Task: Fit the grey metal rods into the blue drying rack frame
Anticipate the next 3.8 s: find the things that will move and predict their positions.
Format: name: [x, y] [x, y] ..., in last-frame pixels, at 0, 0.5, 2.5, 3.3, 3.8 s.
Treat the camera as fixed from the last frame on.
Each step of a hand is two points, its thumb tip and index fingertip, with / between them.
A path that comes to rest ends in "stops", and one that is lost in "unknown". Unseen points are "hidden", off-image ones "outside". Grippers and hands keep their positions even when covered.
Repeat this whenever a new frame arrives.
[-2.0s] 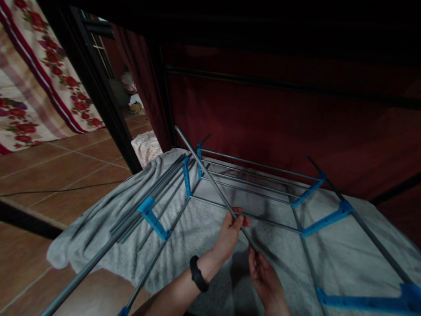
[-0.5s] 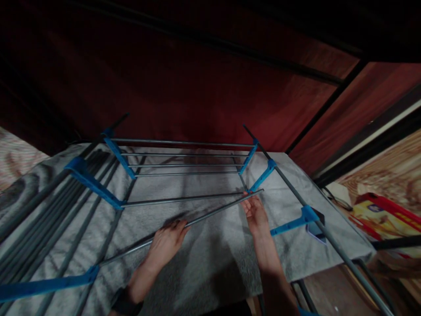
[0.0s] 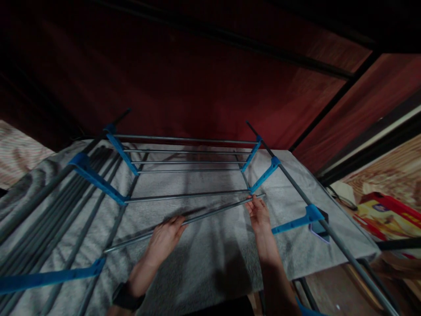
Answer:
grey metal rod: [189, 221] [192, 219] [197, 217] [190, 217] [191, 218]
left hand: [182, 224]/[185, 223] [155, 231]/[159, 230] [128, 221]/[120, 226] unknown
right hand: [252, 194]/[256, 201] [251, 202]/[256, 207] [252, 208]/[254, 215] [252, 207]/[252, 214] [250, 207]/[250, 211]

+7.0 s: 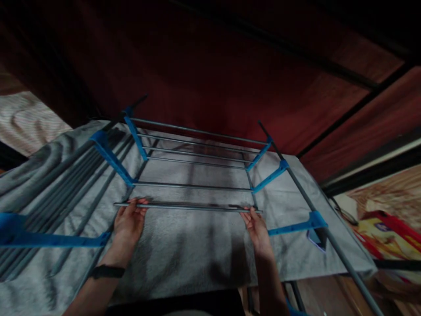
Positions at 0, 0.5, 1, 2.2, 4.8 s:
grey metal rod: [191, 206] [193, 201] [194, 199] [189, 207] [204, 209]
left hand: [138, 200]/[133, 203] [141, 202]/[138, 202] [152, 204]/[149, 201] [146, 202]/[146, 200] [172, 210]/[182, 208]
right hand: [251, 208]/[252, 211] [252, 196]/[256, 201] [251, 191]/[254, 192] [248, 204]/[252, 205] unknown

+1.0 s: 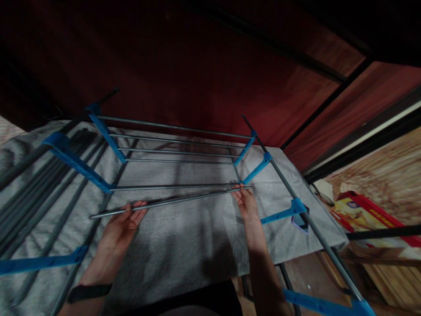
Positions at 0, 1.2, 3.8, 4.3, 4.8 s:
grey metal rod: [181, 199] [176, 208] [192, 208] [188, 213] [196, 210]
left hand: [135, 209]/[130, 207] [128, 208]/[127, 206] [158, 213]/[169, 210] [159, 215]/[169, 214] [163, 218]/[174, 218]
right hand: [239, 186]/[242, 187] [236, 199]/[240, 200] unknown

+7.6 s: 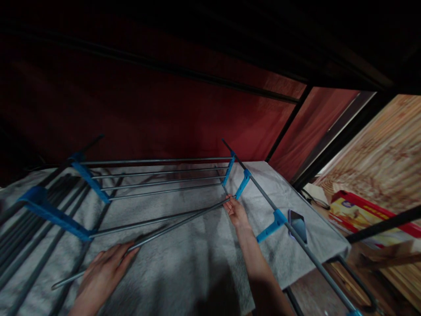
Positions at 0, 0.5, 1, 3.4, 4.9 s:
grey metal rod: [166, 231] [166, 236] [170, 240] [158, 235] [169, 222]
left hand: [134, 253]/[135, 247] [135, 257]/[137, 254] [138, 260]/[138, 261] unknown
right hand: [228, 197]/[231, 197] [235, 196]/[235, 200] [240, 197]/[242, 205] [230, 199]/[229, 199] [232, 202]/[234, 202]

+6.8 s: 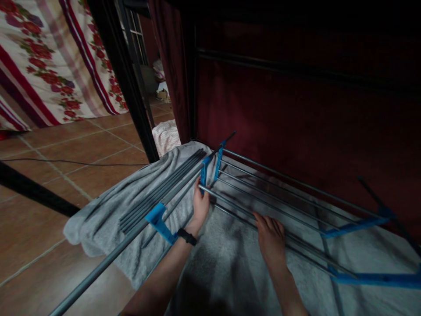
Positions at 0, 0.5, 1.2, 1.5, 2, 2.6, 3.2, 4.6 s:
left hand: [209, 187]/[205, 179] [208, 185]/[206, 178] [201, 179]/[202, 178] [203, 179]/[203, 179] stops
right hand: [259, 225]/[251, 214] [260, 222]/[252, 212] [260, 221]/[254, 212] [260, 221]/[254, 212] [220, 198]/[217, 189] [205, 183]/[205, 183] [206, 186]/[206, 183] [209, 192]/[207, 194]

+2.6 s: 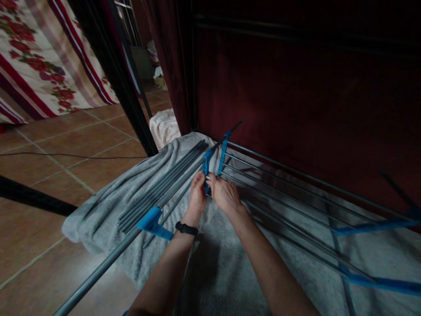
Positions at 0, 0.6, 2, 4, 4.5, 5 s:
left hand: [206, 175]/[205, 175] [206, 174]/[204, 175] [206, 173]/[210, 175] [237, 129]/[232, 133] [240, 141]/[236, 140] unknown
right hand: [208, 181]/[208, 180] [209, 183]/[208, 180] [212, 189]/[210, 190] [291, 174]/[293, 171] [291, 176]/[290, 170] [294, 176]/[287, 172]

